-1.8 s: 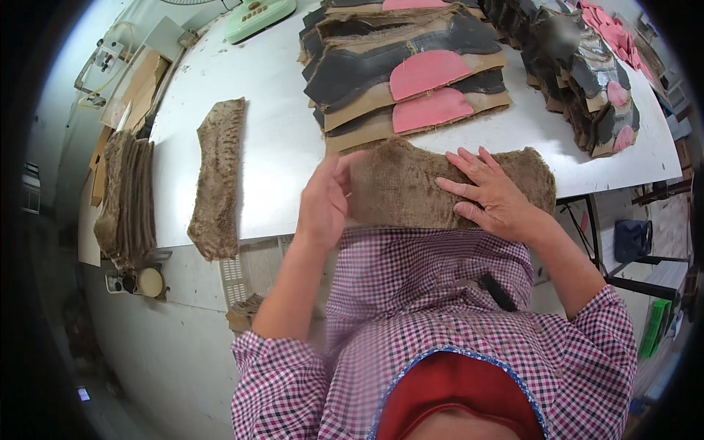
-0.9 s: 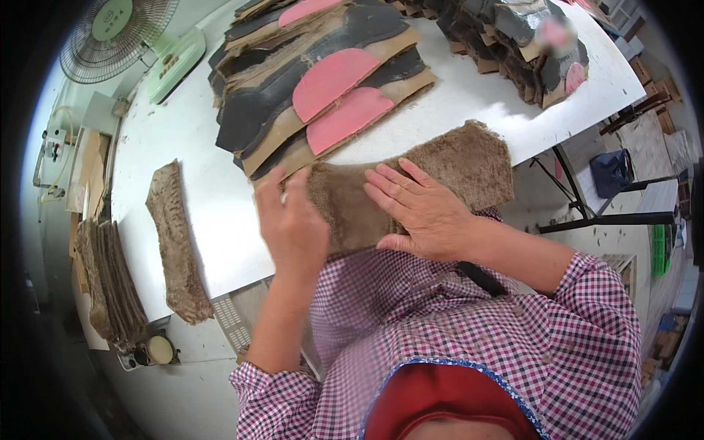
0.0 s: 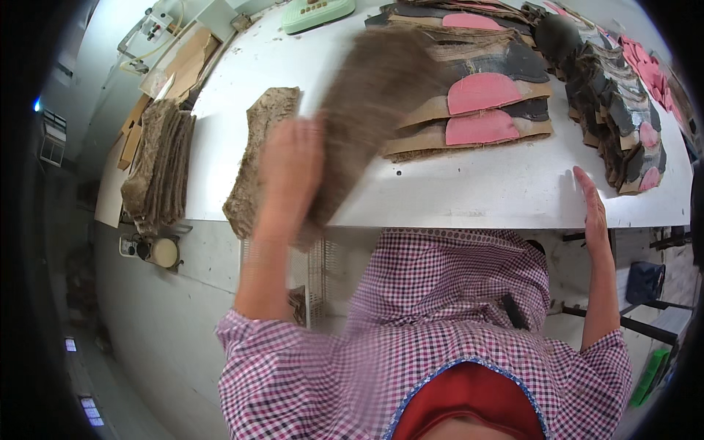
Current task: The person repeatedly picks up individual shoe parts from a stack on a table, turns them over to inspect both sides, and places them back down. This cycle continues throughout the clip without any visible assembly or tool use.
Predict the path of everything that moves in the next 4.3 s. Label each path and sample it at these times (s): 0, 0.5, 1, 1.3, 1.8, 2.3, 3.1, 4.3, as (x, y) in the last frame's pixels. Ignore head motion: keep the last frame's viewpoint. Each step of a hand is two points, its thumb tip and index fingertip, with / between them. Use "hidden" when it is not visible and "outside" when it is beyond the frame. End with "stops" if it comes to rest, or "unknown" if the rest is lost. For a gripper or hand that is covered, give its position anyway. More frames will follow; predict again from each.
fur-lined brown shoe upper: (357, 121) (256, 158) stops
fur-lined brown shoe upper: (468, 86) (468, 86) (484, 89) (522, 145) (454, 150) (471, 184) (460, 187) (459, 204)
left hand: (318, 119)/(312, 130) (302, 110)/(290, 97) (474, 133)/(485, 125) (480, 162)/(472, 139) (468, 173)/(484, 167) (435, 209)/(459, 186) (458, 235)/(477, 210) (477, 262)/(494, 227)
right hand: (592, 185)/(578, 171) (548, 162)/(543, 150) (492, 82)/(480, 89) (530, 141)/(519, 130) (495, 217)/(512, 163) (541, 169)/(529, 174) (530, 204)/(534, 194) (533, 227)/(534, 223)

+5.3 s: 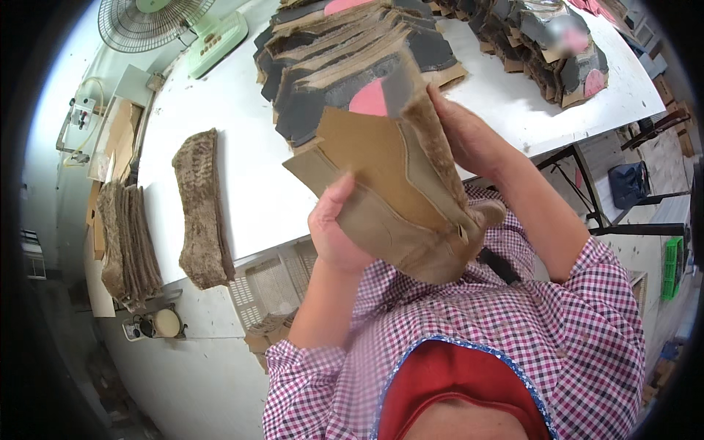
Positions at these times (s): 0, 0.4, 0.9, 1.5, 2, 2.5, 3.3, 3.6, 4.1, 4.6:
fur-lined brown shoe upper: (398, 192) (403, 211) (386, 198) (390, 209) (394, 210) (412, 217) (446, 168) (442, 161) (390, 159) (399, 168)
left hand: (336, 178)/(365, 148) (352, 201)/(374, 170) (329, 197)/(355, 153) (344, 206)/(370, 166) (364, 206)/(384, 176) (387, 211)/(406, 181) (388, 217)/(422, 174) (443, 266)/(457, 221) (417, 256)/(420, 217) (423, 260)/(422, 201)
right hand: (427, 92)/(396, 103) (409, 143)/(404, 148) (446, 198)/(455, 168) (450, 221)/(460, 210) (443, 205)/(451, 195) (452, 208)/(460, 197) (488, 88)/(479, 106) (481, 52)/(456, 58) (461, 176)/(443, 182) (442, 160)/(435, 165)

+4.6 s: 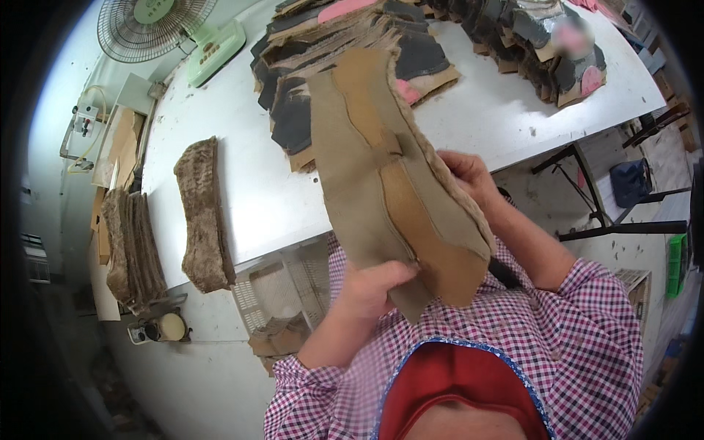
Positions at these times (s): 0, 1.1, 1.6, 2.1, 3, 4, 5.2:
fur-lined brown shoe upper: (387, 176) (373, 154) (367, 154) (363, 162) (376, 163) (435, 151) (410, 170)
left hand: (410, 267)/(410, 209) (396, 241)/(394, 203) (411, 214)/(394, 187) (411, 216)/(392, 189) (426, 227)/(405, 203) (462, 242)/(450, 217) (398, 206)/(386, 199)
right hand: (431, 166)/(425, 171) (459, 236)/(464, 215) (456, 232)/(460, 215) (447, 217)/(457, 195) (448, 211)/(460, 202) (478, 154)/(478, 167) (456, 136)/(458, 128)

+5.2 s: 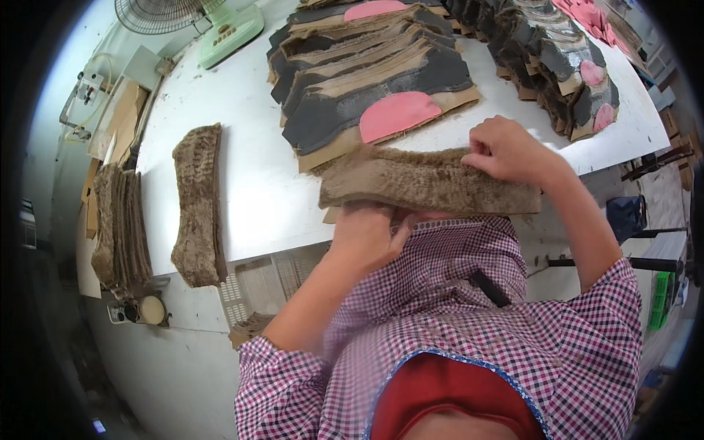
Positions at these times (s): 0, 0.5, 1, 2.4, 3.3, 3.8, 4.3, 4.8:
fur-lined brown shoe upper: (429, 185) (422, 186) (419, 185) (199, 182) (197, 202) stops
fur-lined brown shoe upper: (382, 110) (382, 110) (382, 110) (382, 110) (372, 114) (404, 146) (500, 165) (384, 160)
left hand: (408, 218)/(396, 209) (324, 174)/(341, 163) (342, 174)/(332, 176) (178, 175)/(180, 193) (345, 117)/(330, 110) (378, 112)/(375, 106) (408, 138)/(409, 114) (388, 171)/(414, 149)
right hand: (476, 156)/(479, 149) (462, 189)/(448, 166) (451, 199)/(446, 164) (523, 145)/(519, 127) (397, 90)/(395, 102) (416, 111)/(409, 114) (540, 183)/(516, 166) (429, 232)/(438, 168)

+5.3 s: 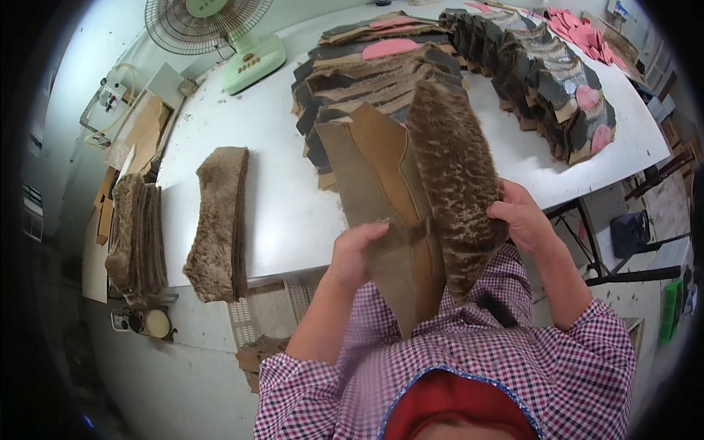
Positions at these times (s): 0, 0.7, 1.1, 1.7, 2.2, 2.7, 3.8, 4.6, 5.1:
fur-lined brown shoe upper: (416, 209) (412, 224) (407, 220) (397, 219) (403, 224) (403, 241) (413, 250) (393, 243) (398, 246)
left hand: (377, 222)/(395, 214) (397, 260)/(422, 224) (405, 251)/(424, 227) (407, 264)/(431, 237) (422, 269)/(439, 237) (349, 219)/(371, 194) (363, 233)/(388, 204) (357, 247)/(383, 209) (382, 245)/(400, 216)
right hand: (488, 204)/(472, 190) (442, 207)/(430, 208) (478, 206)/(481, 192) (470, 232)/(469, 220) (474, 229)/(473, 226) (461, 250)/(462, 245) (423, 192)/(423, 183) (458, 259)/(464, 247) (453, 246)/(462, 234)

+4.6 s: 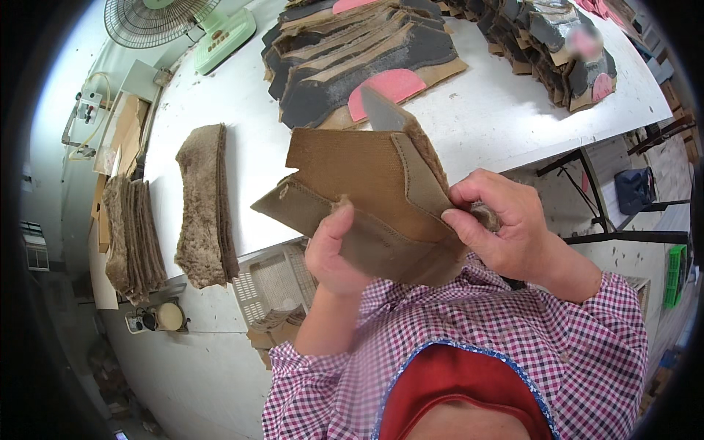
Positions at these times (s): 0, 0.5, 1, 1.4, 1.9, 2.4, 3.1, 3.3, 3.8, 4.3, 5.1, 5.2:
fur-lined brown shoe upper: (380, 203) (386, 206) (400, 213) (413, 220) (427, 190) (435, 181) (395, 160) (376, 160) (356, 157) (365, 158) (350, 165) (351, 164)
left hand: (330, 213)/(357, 166) (361, 208)/(380, 173) (382, 215)/(404, 179) (393, 218)/(416, 187) (387, 227)/(422, 187) (453, 259)/(460, 220) (426, 255)/(432, 198) (409, 247)/(415, 191) (392, 240)/(394, 184) (400, 236)/(401, 193) (405, 215)/(393, 183) (408, 215)/(396, 185)
right hand: (451, 218)/(457, 204) (443, 202)/(453, 188) (448, 205)/(455, 197) (456, 202)/(468, 202) (476, 141)/(485, 167) (474, 100)/(438, 116) (448, 162)/(437, 169) (446, 146)/(440, 151) (465, 202)/(469, 182) (467, 222)/(469, 210) (462, 206)/(467, 190) (460, 204)/(466, 189)

